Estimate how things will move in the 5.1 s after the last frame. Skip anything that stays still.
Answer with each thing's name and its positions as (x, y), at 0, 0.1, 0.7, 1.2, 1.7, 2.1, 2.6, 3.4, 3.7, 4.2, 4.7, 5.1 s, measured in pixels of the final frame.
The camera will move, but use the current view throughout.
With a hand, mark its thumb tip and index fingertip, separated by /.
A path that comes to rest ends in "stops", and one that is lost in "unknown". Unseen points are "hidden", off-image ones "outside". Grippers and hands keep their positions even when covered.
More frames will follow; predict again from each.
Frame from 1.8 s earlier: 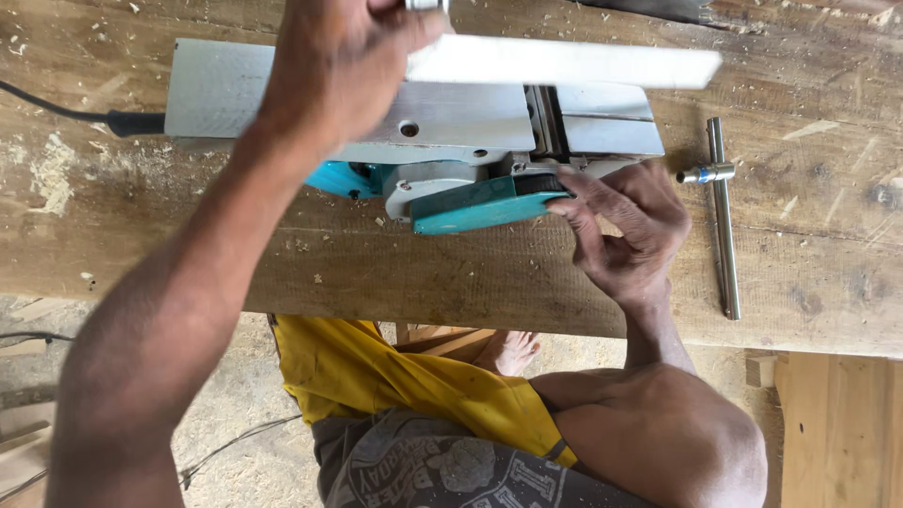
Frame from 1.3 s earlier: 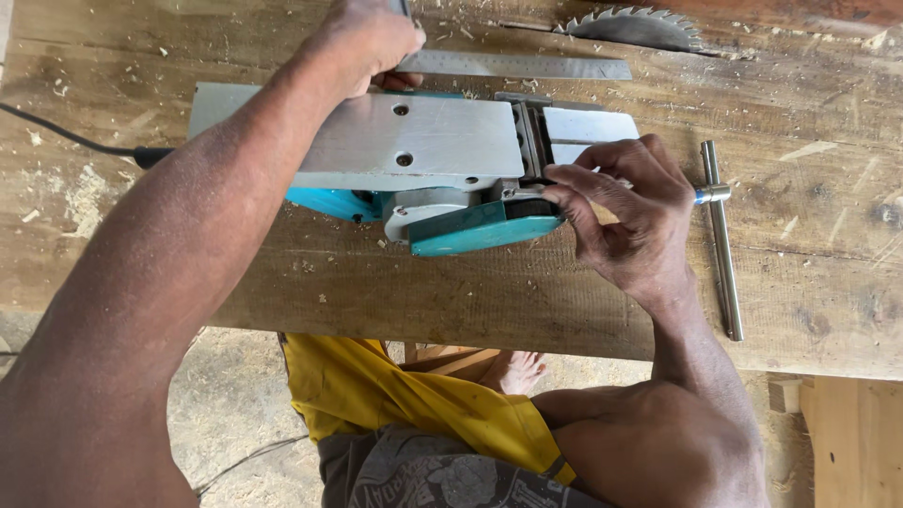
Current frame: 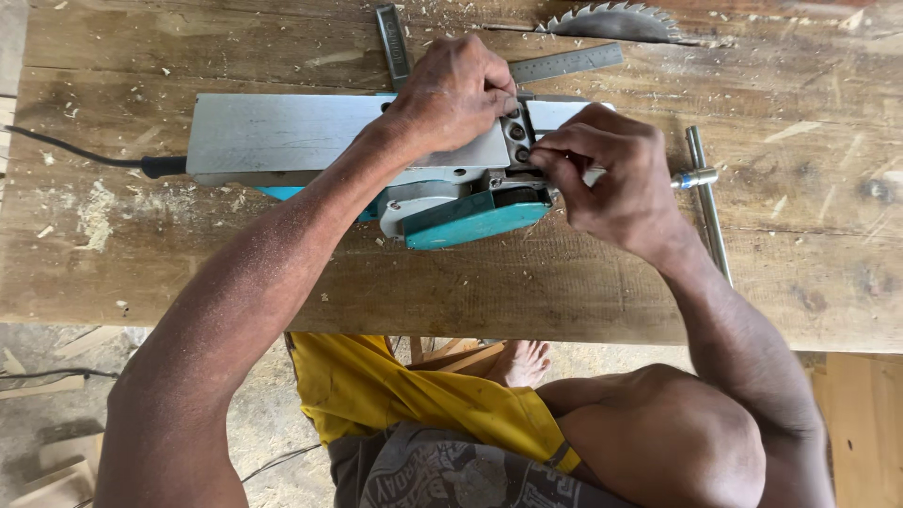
left hand: (510, 106)/(506, 107) (507, 111)/(504, 111) (509, 92)/(497, 98) (510, 105)/(504, 84) (507, 111)/(503, 90) (498, 100)/(509, 95) (497, 88)/(510, 70) (501, 84)/(515, 80) (519, 90)/(516, 91) (513, 97)/(516, 91) (524, 91)/(514, 96) (511, 93)/(512, 103)
right hand: (543, 152)/(543, 158) (531, 153)/(536, 159) (524, 146)/(530, 145) (531, 149)/(530, 150) (531, 144)/(530, 146) (535, 104)/(536, 111) (527, 97)/(530, 104) (532, 97)/(533, 100) (532, 112)/(541, 118) (536, 116)/(533, 119) (547, 114)/(547, 116) (566, 172)/(575, 160)

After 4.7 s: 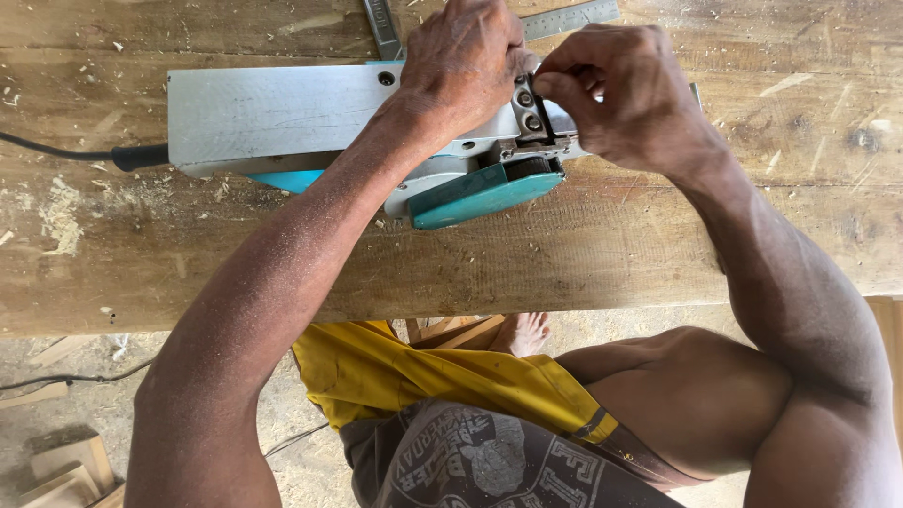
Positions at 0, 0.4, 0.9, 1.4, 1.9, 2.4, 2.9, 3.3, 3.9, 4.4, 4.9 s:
left hand: (517, 57)/(507, 63) (502, 60)/(503, 71) (501, 65)/(508, 71) (502, 70)/(509, 76) (502, 68)/(508, 74) (506, 68)/(511, 72) (516, 72)/(515, 73) stops
right hand: (548, 79)/(547, 82) (573, 140)/(581, 127) (572, 142)/(584, 131) (575, 139)/(579, 130) (572, 138)/(573, 129) (570, 134)/(571, 127) (570, 137)/(572, 129) stops

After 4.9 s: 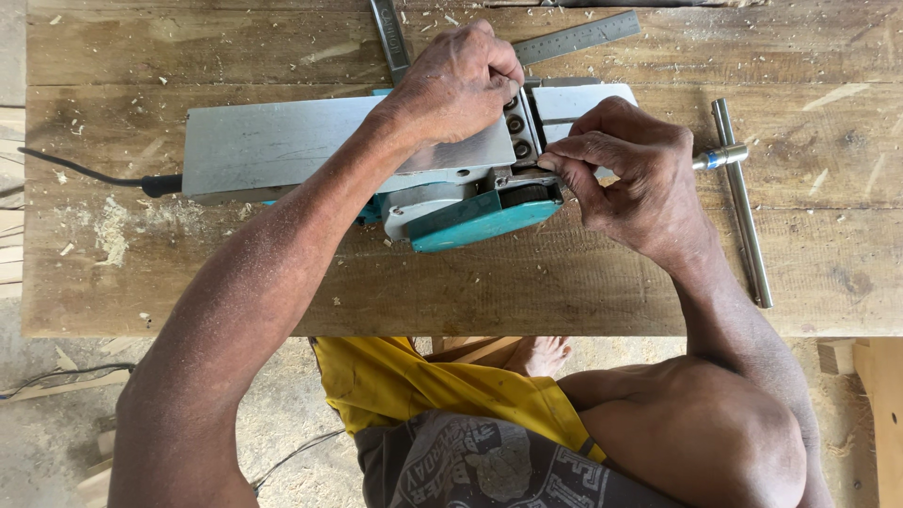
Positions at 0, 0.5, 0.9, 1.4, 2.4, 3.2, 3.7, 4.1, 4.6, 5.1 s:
electric planer's cutter drum with bolted blade: (519, 124) (521, 125) (521, 123) (520, 124) (521, 125) (525, 108) (530, 113) (532, 122) (545, 139) (541, 126)
left hand: (512, 91)/(512, 90) (516, 102)/(515, 90) (516, 107)/(514, 90) (514, 105)/(514, 86) (514, 108)/(514, 90) (502, 93)/(511, 91) (507, 89)/(509, 93) (509, 88)/(519, 81) (534, 92)/(537, 85) (553, 125)/(561, 104)
right hand: (550, 162)/(550, 150) (551, 160)/(550, 150) (550, 160)/(548, 151) (556, 157)/(551, 150) (558, 161)/(550, 154) (530, 138)/(543, 141) (527, 132)/(538, 133) (528, 130)/(528, 127) (545, 142)/(550, 139) (420, 122)/(432, 123)

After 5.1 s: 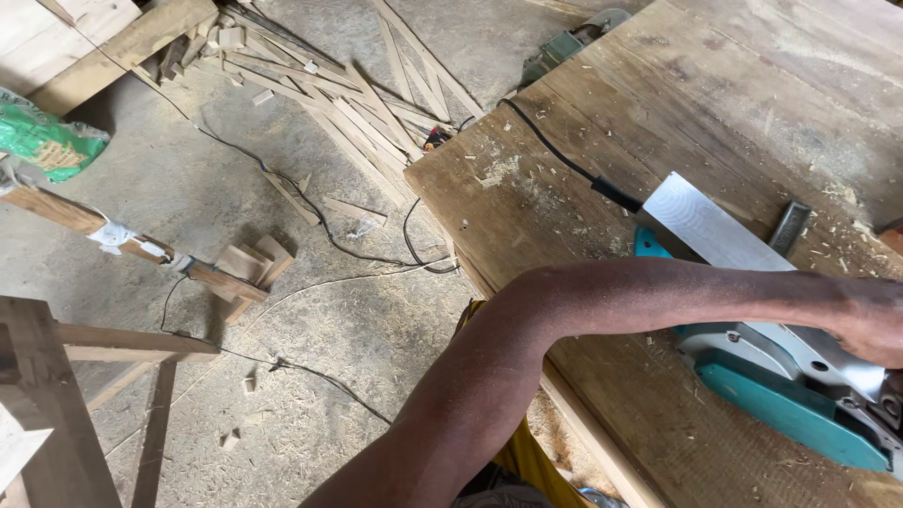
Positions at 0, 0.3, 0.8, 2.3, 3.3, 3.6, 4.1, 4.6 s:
electric planer's cutter drum with bolted blade: (902, 355) outside outside outside outside stops
left hand: (872, 361)/(900, 353) (899, 376)/outside (893, 236)/(900, 246) outside (898, 232)/outside (899, 232)/outside (902, 233)/outside outside
right hand: (811, 272)/(812, 280) (806, 237)/(806, 246) outside outside outside outside outside outside

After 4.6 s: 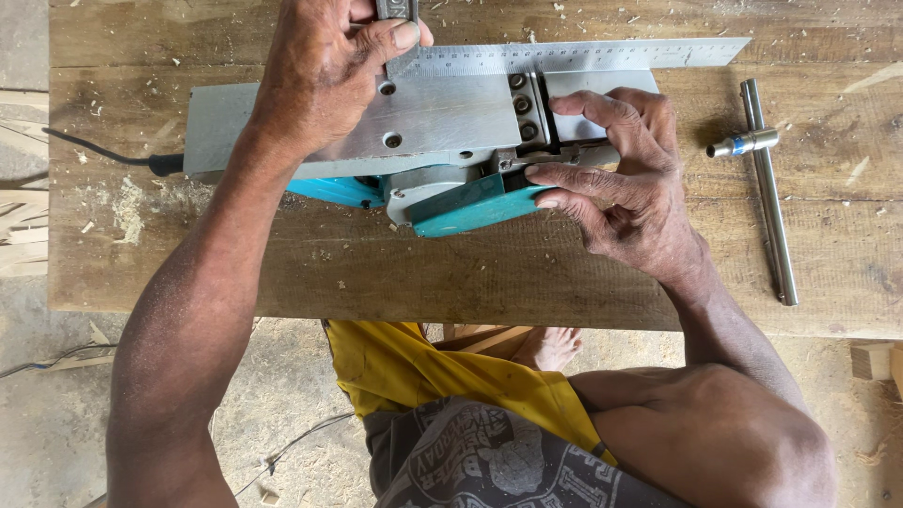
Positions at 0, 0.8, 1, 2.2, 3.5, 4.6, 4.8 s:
metal try square: (536, 58) (538, 58) (536, 58) (538, 64) (532, 63) (535, 34) (535, 34)
left hand: (408, 34)/(398, 12) (409, 36)/(402, 7) (405, 34)/outside (400, 40)/(400, 3) (409, 39)/(401, 2) (517, 65)/(508, 71) (517, 70)/(504, 79)
right hand: (539, 215)/(536, 179) (544, 212)/(533, 183) (540, 214)/(533, 181) (577, 181)/(591, 157) (532, 220)/(538, 184) (543, 146)/(542, 148) (544, 154)/(540, 149)

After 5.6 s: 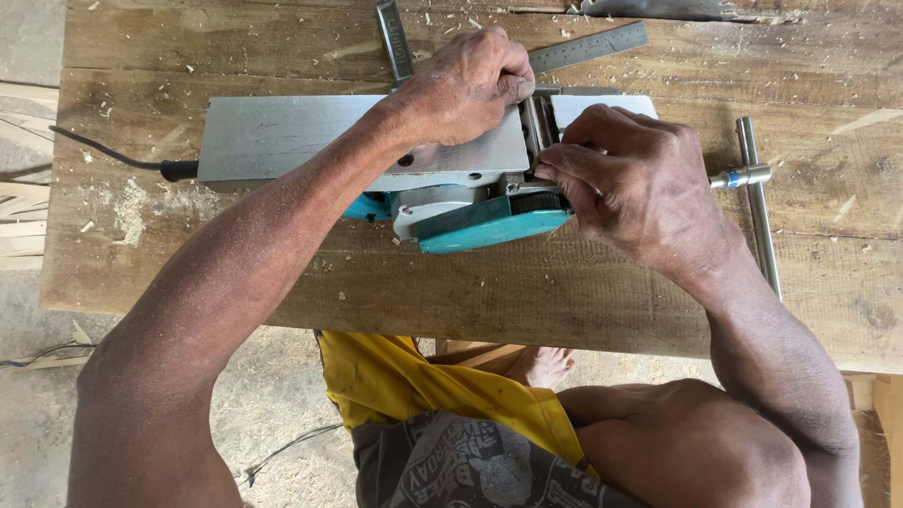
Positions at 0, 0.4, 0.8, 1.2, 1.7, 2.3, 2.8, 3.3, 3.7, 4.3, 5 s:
electric planer's cutter drum with bolted blade: (539, 130) (541, 131) (541, 125) (540, 126) (537, 127) (539, 127) (540, 129) (539, 128) (534, 133) (539, 125) (521, 136)
left hand: (529, 90)/(521, 99) (527, 86)/(518, 98) (526, 85)/(519, 96) (527, 90)/(520, 100) (526, 93)/(523, 98) (528, 103)/(526, 97) (534, 112)/(526, 99) (535, 114)/(526, 95) (537, 111)/(526, 98) (547, 93)/(524, 89) (515, 93)/(530, 92)
right hand: (550, 171)/(546, 161) (551, 173)/(551, 163) (553, 173)/(554, 163) (554, 172)/(552, 161) (551, 177)/(548, 159) (551, 178)/(548, 160) (552, 177)/(552, 160) (555, 176)/(555, 161) (562, 159)/(562, 144) (558, 145)/(558, 150) (562, 144)/(561, 159)

